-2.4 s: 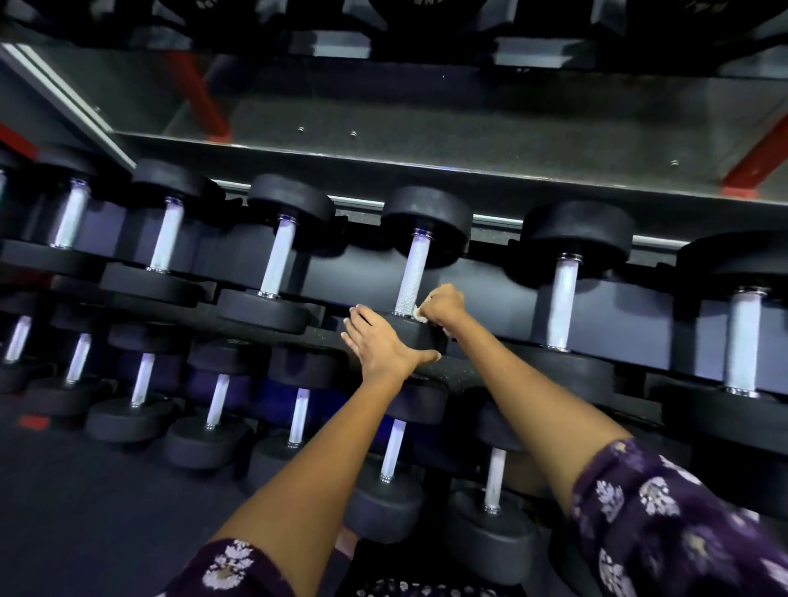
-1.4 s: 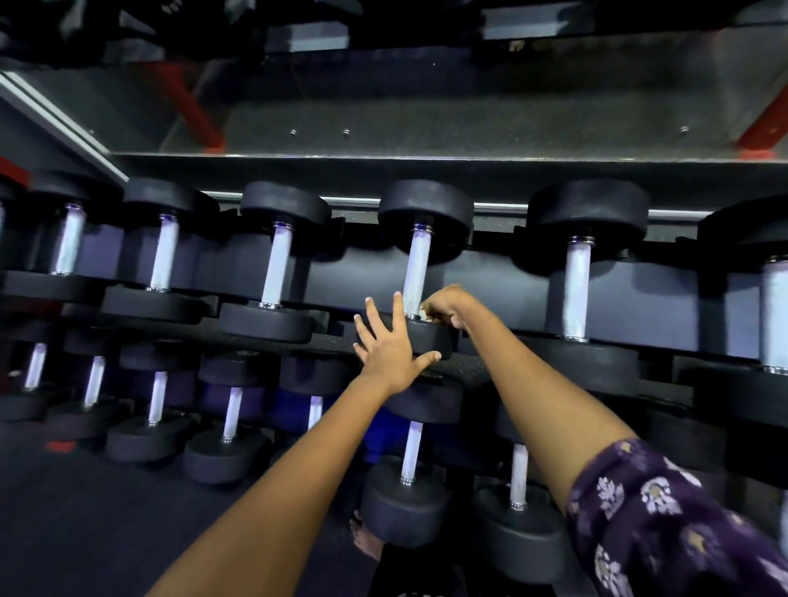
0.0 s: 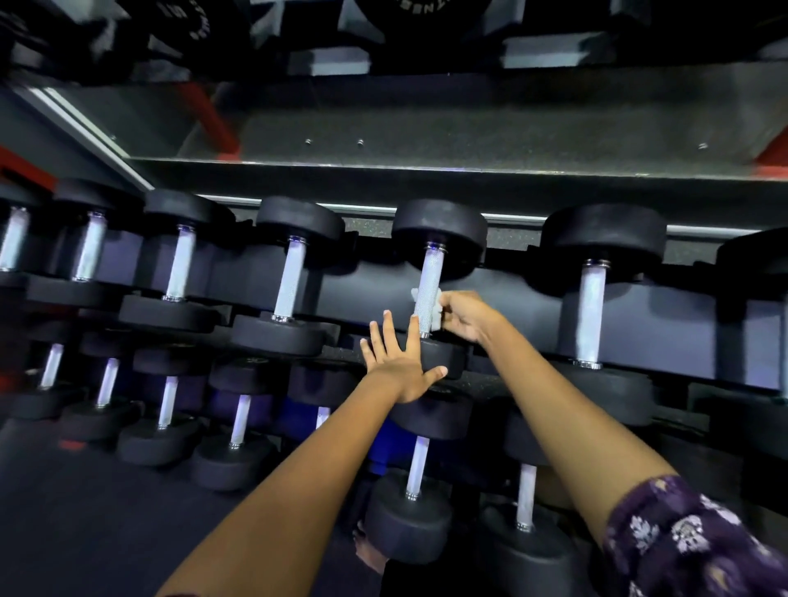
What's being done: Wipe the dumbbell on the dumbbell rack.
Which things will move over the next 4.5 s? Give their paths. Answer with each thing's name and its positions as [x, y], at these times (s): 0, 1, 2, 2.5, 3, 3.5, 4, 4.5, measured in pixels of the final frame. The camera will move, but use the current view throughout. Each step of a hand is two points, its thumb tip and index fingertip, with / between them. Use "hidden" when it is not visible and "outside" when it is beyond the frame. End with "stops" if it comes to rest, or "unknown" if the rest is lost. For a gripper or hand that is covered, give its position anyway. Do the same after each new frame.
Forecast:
small white wipe: [426, 308] [444, 271] [443, 263] [444, 260] [446, 254] [415, 293] [417, 271] [418, 296]
right hand: [443, 315]/[422, 307] [453, 269]/[451, 258] [447, 253]/[441, 262] [456, 253]/[454, 254] [454, 264]/[456, 264] [433, 309]/[429, 306] [437, 295]/[426, 287] [434, 301]/[414, 297]

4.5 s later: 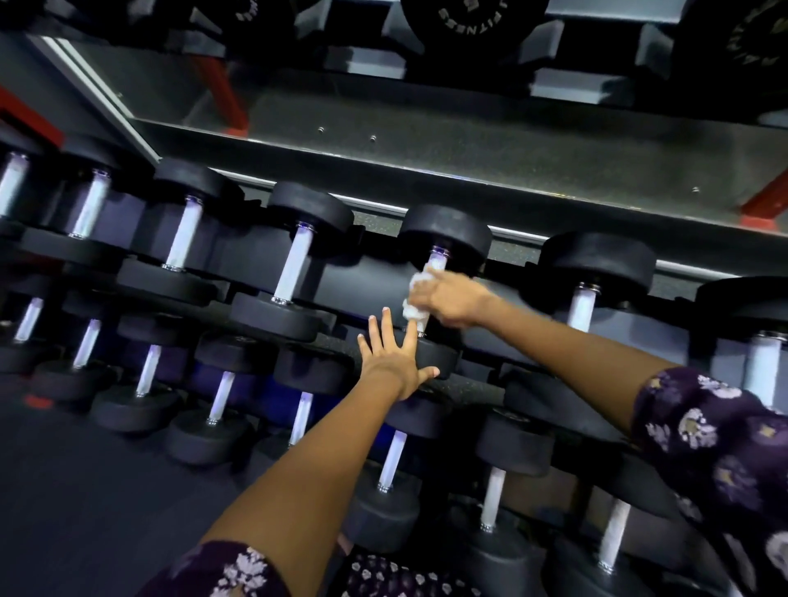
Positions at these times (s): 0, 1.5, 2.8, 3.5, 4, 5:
small white wipe: [416, 298] [429, 285] [421, 308] [464, 347] [573, 369] [570, 345]
left hand: [436, 367]/[408, 314] [436, 369]/[409, 315] [435, 368]/[409, 317] [435, 367]/[408, 320] [555, 421]/[511, 355] [613, 431]/[574, 370]
right hand: [432, 305]/[412, 299] [413, 296]/[431, 281] [447, 289]/[423, 304] [468, 355]/[464, 347] [580, 376]/[580, 383] [583, 352]/[573, 344]

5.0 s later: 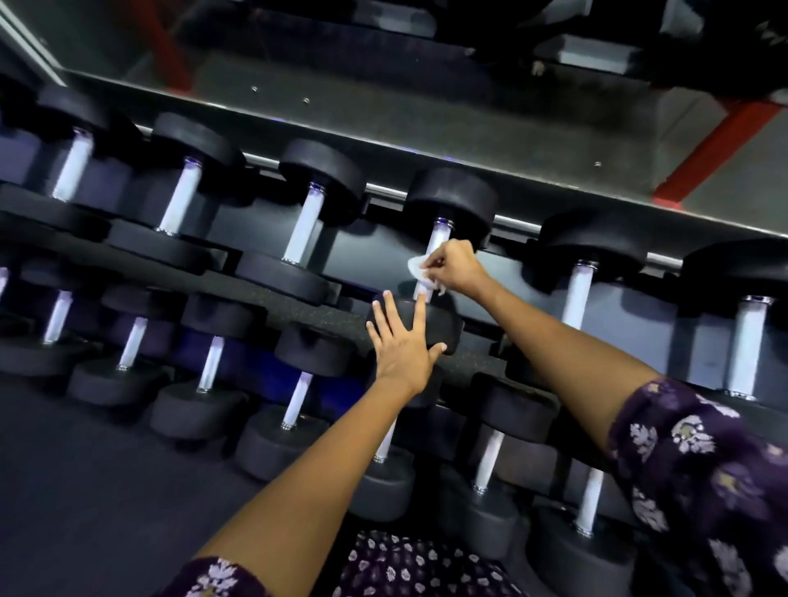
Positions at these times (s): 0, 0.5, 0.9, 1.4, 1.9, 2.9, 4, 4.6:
small white wipe: [424, 271] [412, 289] [416, 287] [423, 272] [420, 280] [419, 283] [429, 256] [418, 298]
left hand: [444, 340]/[415, 287] [445, 343]/[416, 286] [446, 355]/[421, 289] [435, 333]/[420, 284] [427, 342]/[414, 319] [423, 330]/[414, 313] [421, 330]/[418, 315] [422, 333]/[420, 319]
right hand: [433, 276]/[428, 271] [428, 290]/[422, 288] [431, 293]/[424, 292] [435, 273]/[430, 270] [431, 283]/[429, 280] [426, 281]/[423, 278] [437, 269]/[437, 263] [431, 300]/[424, 299]

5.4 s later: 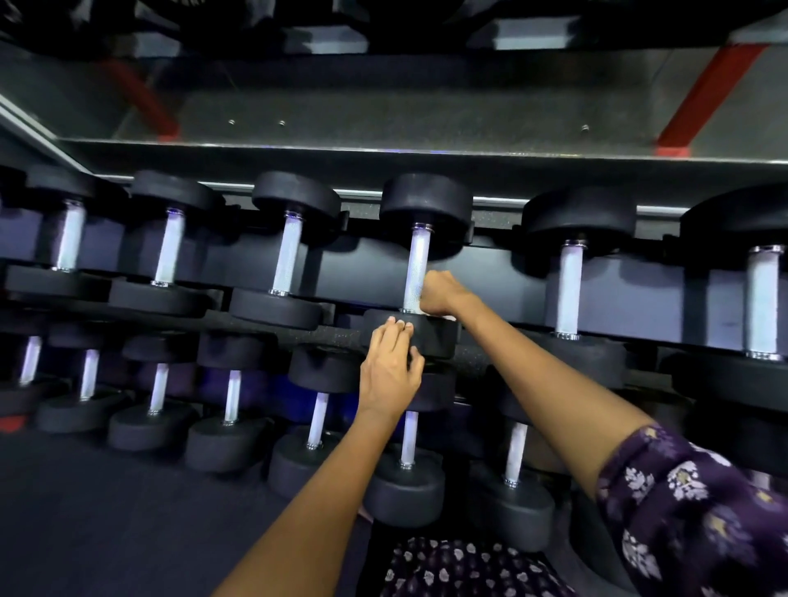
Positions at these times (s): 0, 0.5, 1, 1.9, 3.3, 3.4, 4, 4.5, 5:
small white wipe: [426, 311] [431, 312] [429, 292] [429, 269] [425, 263] [425, 251] [410, 273] [411, 248] [407, 253]
left hand: [410, 347]/[408, 332] [412, 344]/[408, 330] [408, 339]/[405, 329] [441, 318]/[372, 290] [430, 319]/[412, 310] [427, 319]/[411, 310] [424, 333]/[414, 309] [444, 370]/[412, 305] [433, 380]/[406, 312]
right hand: [427, 297]/[428, 292] [432, 314]/[432, 312] [433, 299]/[423, 288] [434, 276]/[417, 267] [430, 267]/[430, 259] [426, 249]/[427, 244] [415, 272]/[423, 277] [416, 251]/[422, 254] [416, 257]/[410, 251]

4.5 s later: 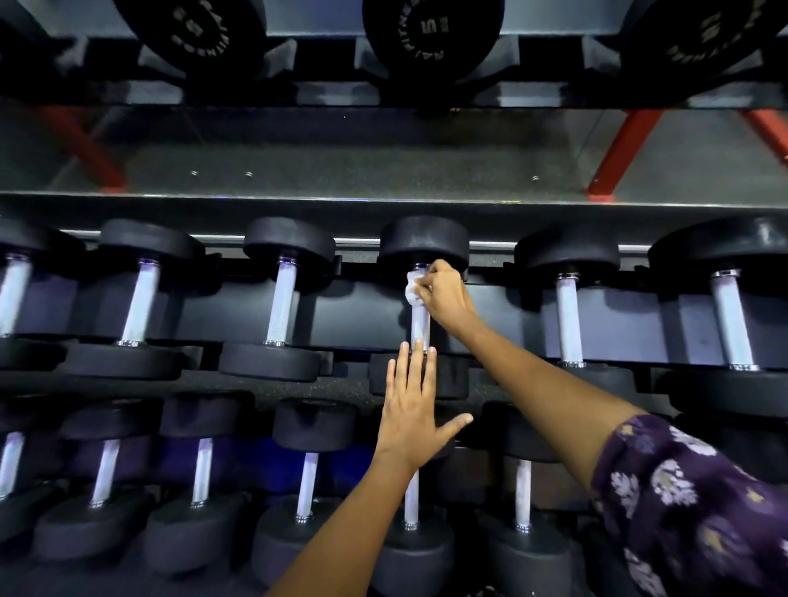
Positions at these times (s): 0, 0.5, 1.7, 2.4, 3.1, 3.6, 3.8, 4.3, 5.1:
small white wipe: [414, 288] [412, 293] [410, 314] [422, 295] [438, 285] [435, 321] [435, 284] [425, 298] [413, 322]
left hand: [468, 411]/[427, 345] [455, 423]/[422, 353] [452, 432]/[420, 351] [454, 422]/[421, 349] [456, 423]/[420, 348] [455, 419]/[419, 350] [456, 416]/[419, 348] [459, 422]/[420, 351] [464, 431]/[419, 357]
right hand: [420, 291]/[425, 293] [422, 296]/[413, 291] [413, 324]/[408, 326] [418, 307]/[416, 301] [450, 281]/[436, 285] [454, 312]/[438, 317] [449, 276]/[437, 282] [445, 287]/[421, 295] [421, 328]/[420, 330]

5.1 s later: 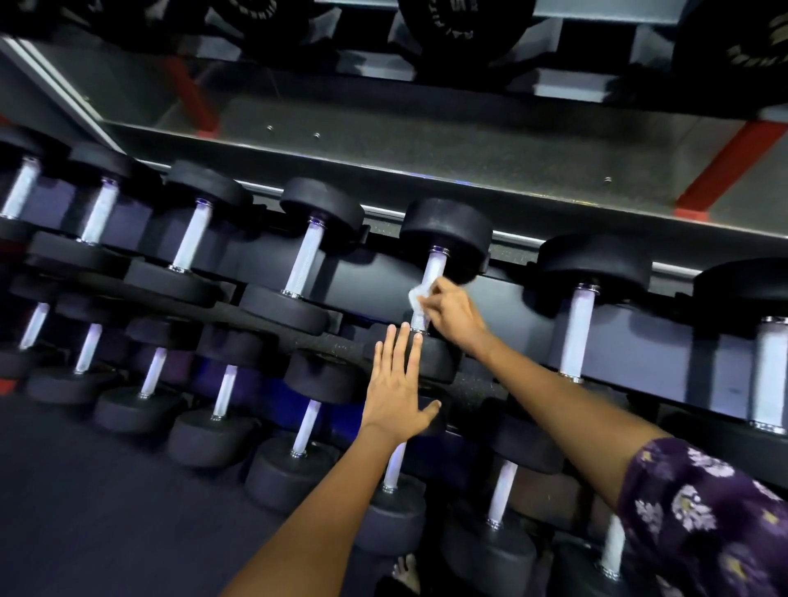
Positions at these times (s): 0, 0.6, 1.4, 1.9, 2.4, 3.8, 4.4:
small white wipe: [417, 302] [463, 328] [598, 372] [594, 370] [581, 360] [575, 332] [570, 327]
left hand: [438, 413]/[411, 335] [432, 400]/[411, 329] [636, 419]/[522, 368] [629, 416]/[521, 368] [634, 418]/[523, 367] [635, 432]/[540, 359] [631, 429]/[546, 358]
right hand: [423, 309]/[423, 311] [474, 327]/[466, 323] [620, 365]/[603, 357] [582, 366]/[601, 374] [582, 357]/[581, 358] [585, 347]/[577, 334] [576, 340]/[572, 331]

